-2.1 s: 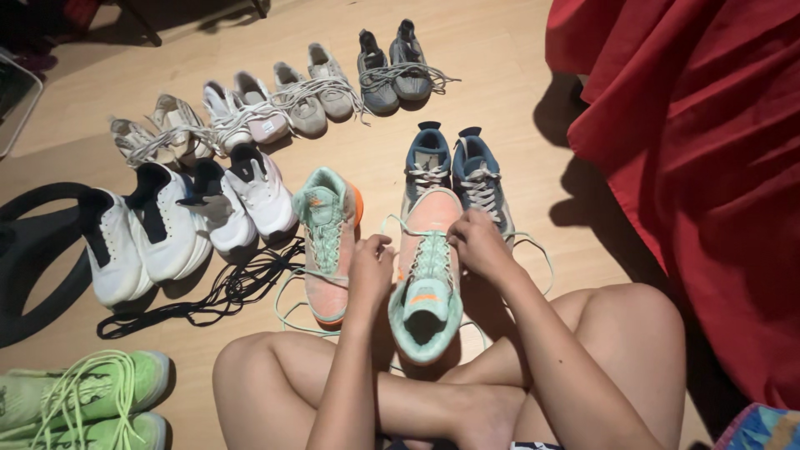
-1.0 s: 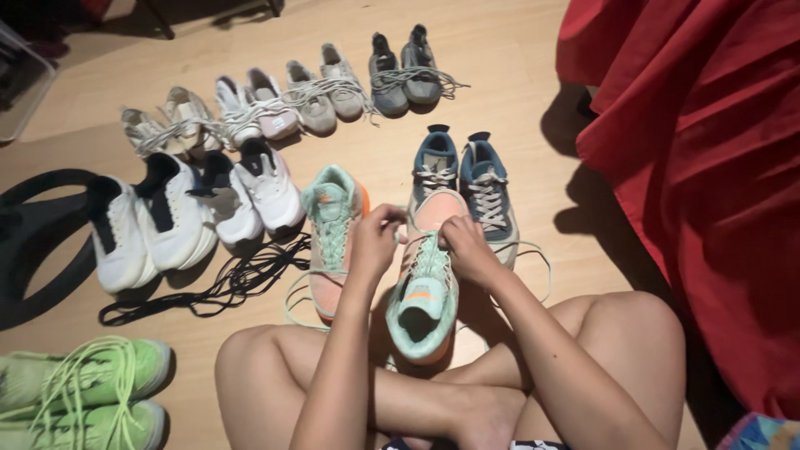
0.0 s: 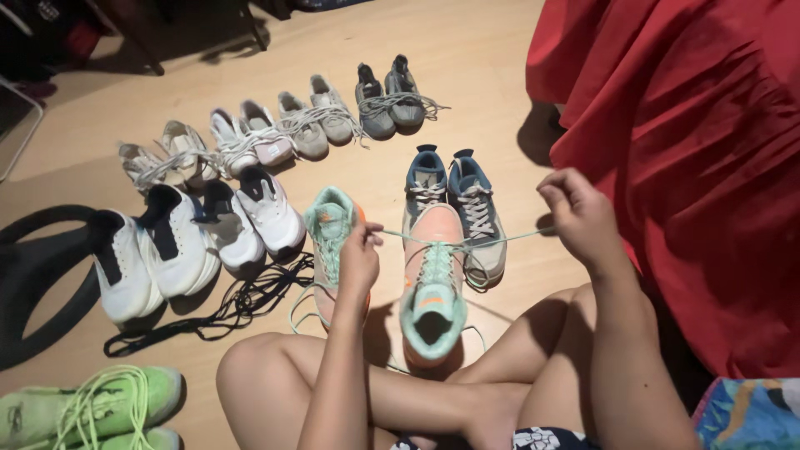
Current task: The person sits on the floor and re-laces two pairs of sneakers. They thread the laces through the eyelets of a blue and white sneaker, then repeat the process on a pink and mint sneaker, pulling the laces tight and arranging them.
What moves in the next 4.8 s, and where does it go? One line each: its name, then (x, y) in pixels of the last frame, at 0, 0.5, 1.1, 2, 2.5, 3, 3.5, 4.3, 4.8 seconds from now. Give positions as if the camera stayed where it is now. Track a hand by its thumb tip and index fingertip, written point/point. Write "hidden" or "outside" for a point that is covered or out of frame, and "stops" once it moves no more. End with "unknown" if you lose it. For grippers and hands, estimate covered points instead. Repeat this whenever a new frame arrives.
mint shoelace: (446, 245) (418, 234) (397, 222) (402, 229) (412, 244) (418, 250) (429, 247) (431, 269) (430, 277)
left hand: (368, 240)/(378, 231) (405, 232)/(402, 223) (380, 226)/(381, 236) (385, 229)/(383, 221) (410, 246)/(408, 244) (418, 251)/(414, 250) (419, 263)/(420, 245) (429, 283)/(410, 288) (401, 307)/(401, 316)
right hand: (547, 191)/(544, 195) (433, 236)/(424, 227) (404, 226)/(393, 215) (405, 248)/(402, 259) (432, 257)/(432, 252) (424, 260)/(427, 255) (457, 270)/(457, 276) (441, 336)/(415, 334) (437, 272)/(446, 276)

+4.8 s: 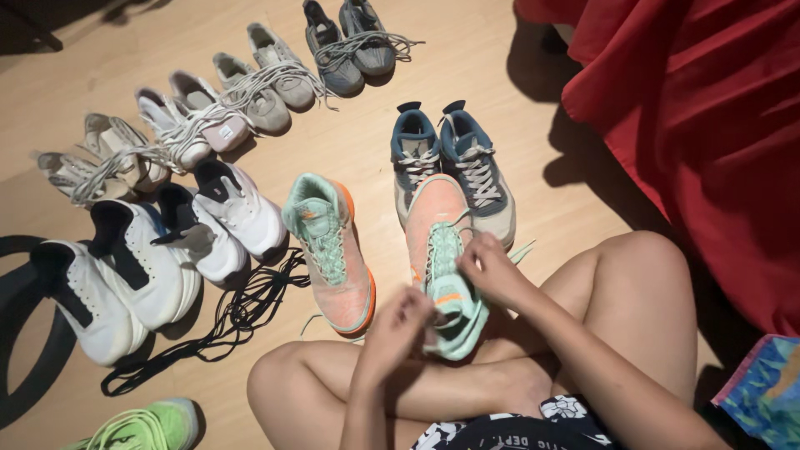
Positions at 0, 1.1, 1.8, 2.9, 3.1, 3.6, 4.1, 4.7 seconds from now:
mint shoelace: (449, 265) (446, 277) (438, 259) (438, 252) (437, 253) (441, 252) (439, 254) (431, 261)
left hand: (425, 305)/(427, 314) (418, 245)/(414, 251) (412, 224)/(410, 223) (426, 228)/(417, 225) (425, 227)/(418, 222) (420, 230)/(424, 227) (402, 228)/(401, 230) (422, 264)/(414, 253)
right hand: (454, 257)/(465, 259) (465, 239)/(466, 250) (457, 217)/(463, 215) (457, 230)/(452, 226) (458, 230)/(448, 229) (460, 225)/(457, 213) (474, 218)/(468, 217) (439, 263)/(427, 257)

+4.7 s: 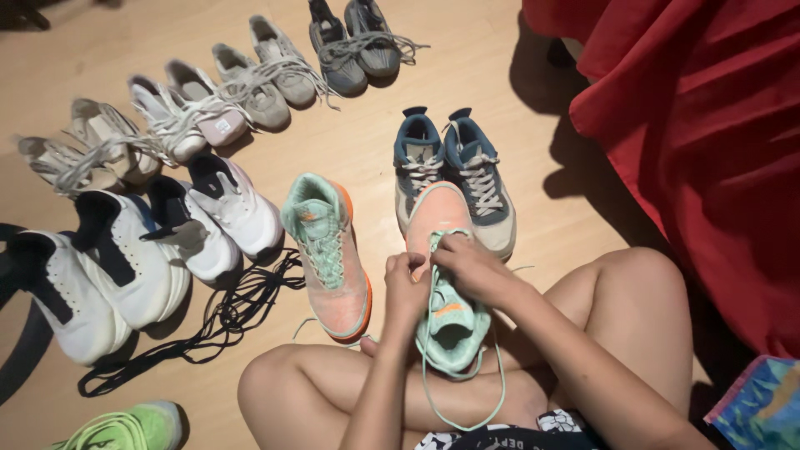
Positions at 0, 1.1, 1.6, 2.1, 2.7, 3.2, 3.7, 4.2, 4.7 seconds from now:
mint shoelace: (438, 266) (442, 266) (445, 264) (444, 264) (447, 279) (449, 283) (449, 281) (442, 243) (426, 259)
left hand: (427, 269)/(420, 258) (431, 241)/(428, 241) (434, 242)/(432, 239) (429, 234)/(424, 229) (440, 270)/(428, 268) (445, 285)/(439, 286) (438, 285)/(432, 288) (448, 253)/(446, 238) (440, 234)/(452, 240)
right hand: (446, 269)/(434, 262) (464, 238)/(466, 236) (460, 233)/(453, 242) (460, 239)/(461, 232) (460, 283)/(455, 276) (470, 278)/(464, 277) (466, 276)/(460, 275) (447, 234)/(440, 227) (455, 233)/(442, 233)

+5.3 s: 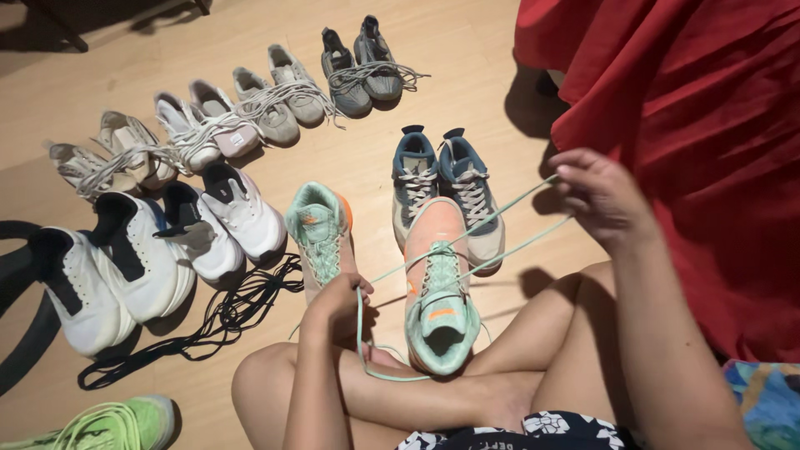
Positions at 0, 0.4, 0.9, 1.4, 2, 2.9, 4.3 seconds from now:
mint shoelace: (445, 250) (452, 251) (437, 255) (440, 224) (438, 234) (434, 251) (429, 252)
left hand: (365, 292)/(368, 297) (336, 279)/(348, 274) (290, 193)/(285, 170) (431, 203)/(439, 190) (415, 240)/(420, 217) (418, 262)/(414, 239) (237, 248)/(245, 249)
right hand: (561, 174)/(556, 166) (661, 145)/(666, 119) (568, 155)/(564, 141) (466, 204)/(453, 179) (508, 225)/(499, 212) (458, 243)/(456, 248) (556, 235)/(562, 245)

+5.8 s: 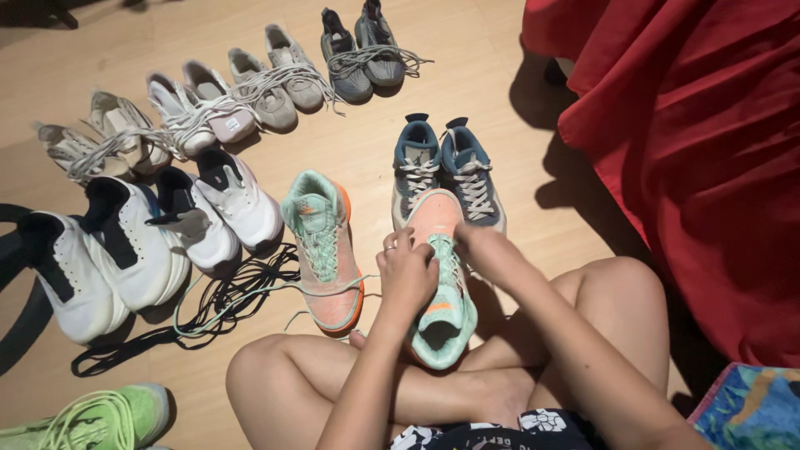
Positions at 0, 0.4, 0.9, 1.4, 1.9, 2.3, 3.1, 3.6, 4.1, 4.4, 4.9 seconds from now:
mint shoelace: (434, 250) (431, 245) (437, 251) (423, 246) (424, 245) (426, 247) (404, 250) (410, 253) (424, 249) (401, 257) (409, 231)
left hand: (435, 264)/(430, 256) (429, 263)/(433, 250) (430, 255)/(430, 248) (411, 243)/(408, 239) (411, 248)/(408, 245) (408, 251)/(416, 250) (338, 253)/(332, 240) (311, 252)/(313, 259) (414, 261)/(405, 253) (352, 268)/(339, 233) (393, 213)/(407, 207)
right hand: (461, 246)/(463, 238) (446, 248)/(448, 245) (446, 254)/(447, 250) (433, 247)/(430, 240) (442, 241)/(441, 240) (440, 247)/(439, 246) (428, 259)/(433, 232) (460, 230)/(453, 225) (449, 270)/(460, 224) (447, 269)/(456, 227) (416, 242)/(409, 228)

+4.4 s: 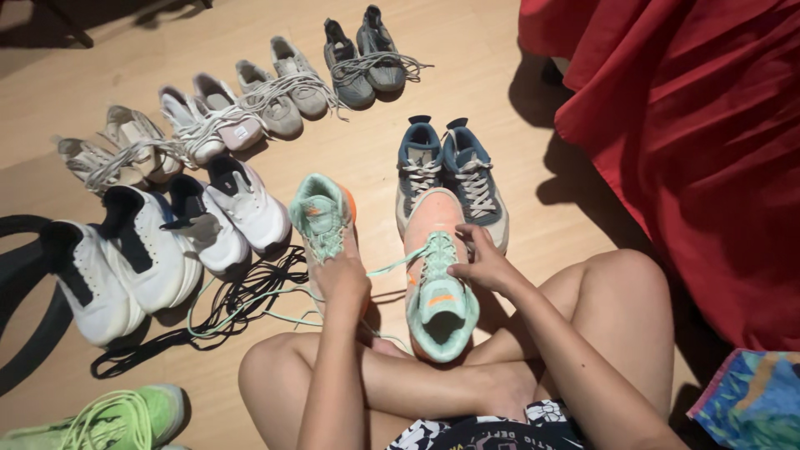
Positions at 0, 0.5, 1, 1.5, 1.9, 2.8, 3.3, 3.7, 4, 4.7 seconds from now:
mint shoelace: (404, 260) (408, 232) (392, 228) (393, 229) (373, 229) (430, 246) (436, 248) (440, 247) (441, 245) (448, 246)
left hand: (357, 272)/(344, 237) (391, 214)/(405, 209) (357, 192)/(371, 198) (363, 195)/(375, 188) (267, 186)/(257, 195) (419, 243)/(417, 238) (429, 241)/(427, 241) (433, 244)/(433, 246) (438, 248)/(434, 249) (427, 253)/(413, 237)
right hand: (449, 271)/(458, 229) (416, 244)/(409, 230) (416, 244)/(405, 203) (399, 239)/(402, 232) (432, 213)/(428, 219) (462, 233)/(461, 231) (453, 255)/(449, 250) (454, 254)/(449, 249) (453, 253)/(448, 247) (481, 239)/(483, 235)

